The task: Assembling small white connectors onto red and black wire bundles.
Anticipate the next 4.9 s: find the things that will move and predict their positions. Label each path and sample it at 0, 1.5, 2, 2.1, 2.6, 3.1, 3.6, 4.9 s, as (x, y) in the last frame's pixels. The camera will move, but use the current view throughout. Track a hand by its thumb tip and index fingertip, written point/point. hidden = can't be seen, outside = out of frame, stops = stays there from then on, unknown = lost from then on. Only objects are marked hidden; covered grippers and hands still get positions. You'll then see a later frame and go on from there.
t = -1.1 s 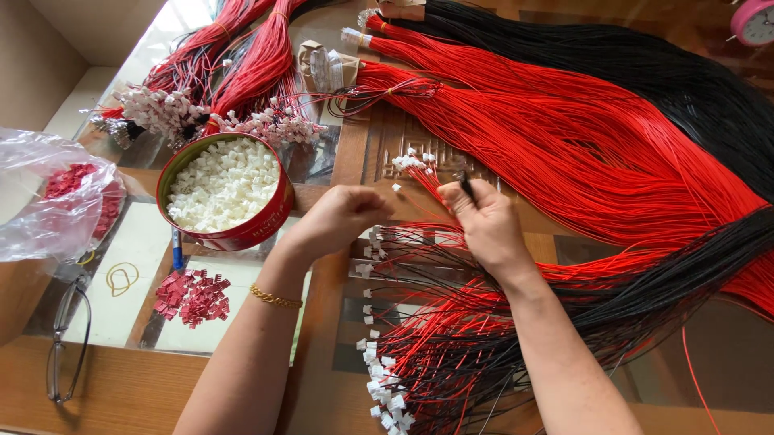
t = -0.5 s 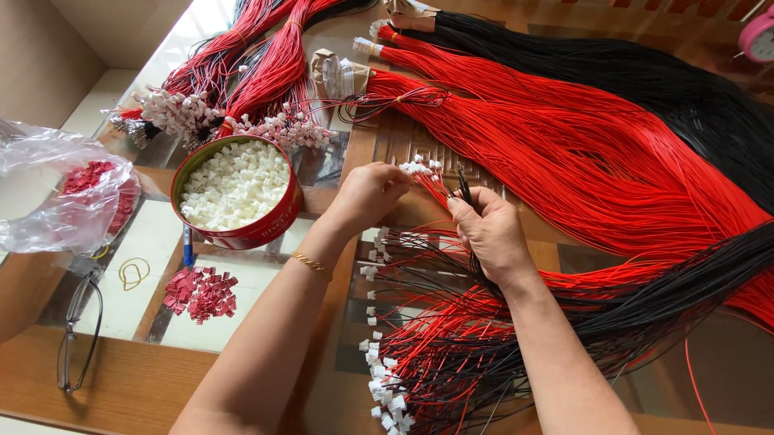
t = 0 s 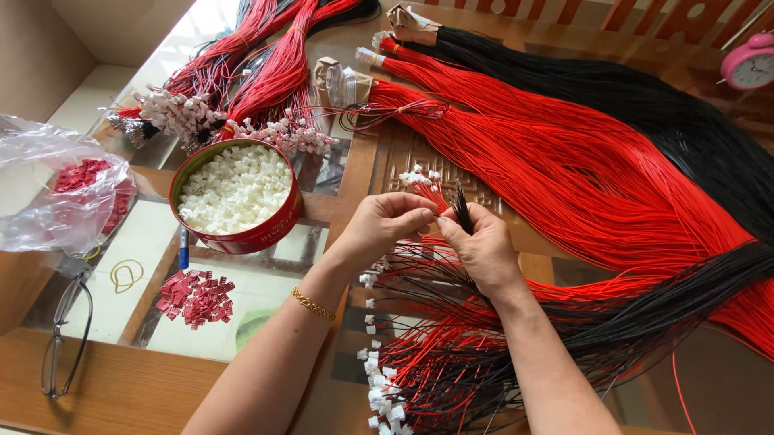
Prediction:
bundle of black wires: (462, 213) (455, 213) (493, 185) (489, 187) (475, 197) (466, 211) (467, 210) (473, 198)
red wire with white connector: hidden hidden hidden hidden (403, 177) (436, 211) (433, 211) (389, 225)
left hand: (426, 212)/(430, 204) (425, 215)/(431, 211) (398, 195)/(397, 189) (404, 189)/(404, 171) (410, 183)/(408, 172) (425, 210)/(428, 203) (419, 208)/(427, 197) (388, 223)/(393, 222)
right hand: (438, 220)/(441, 218) (438, 222)/(440, 223) (486, 188)/(476, 187) (481, 190)/(477, 191) (462, 200)/(463, 203) (439, 213)/(444, 214) (441, 216)/(444, 215) (460, 198)/(449, 206)

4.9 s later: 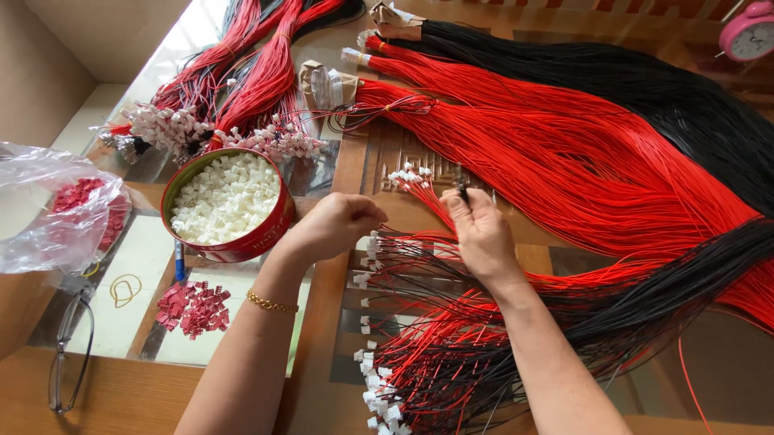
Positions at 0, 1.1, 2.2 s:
bundle of black wires: (463, 193) (459, 193) (444, 201)
red wire with white connector: hidden (412, 174) (416, 205)
left hand: (379, 223)/(385, 222) (406, 180)/(404, 174) (404, 200)/(411, 192)
right hand: (450, 195)/(439, 204) (438, 200)/(439, 204) (426, 215)/(431, 215)

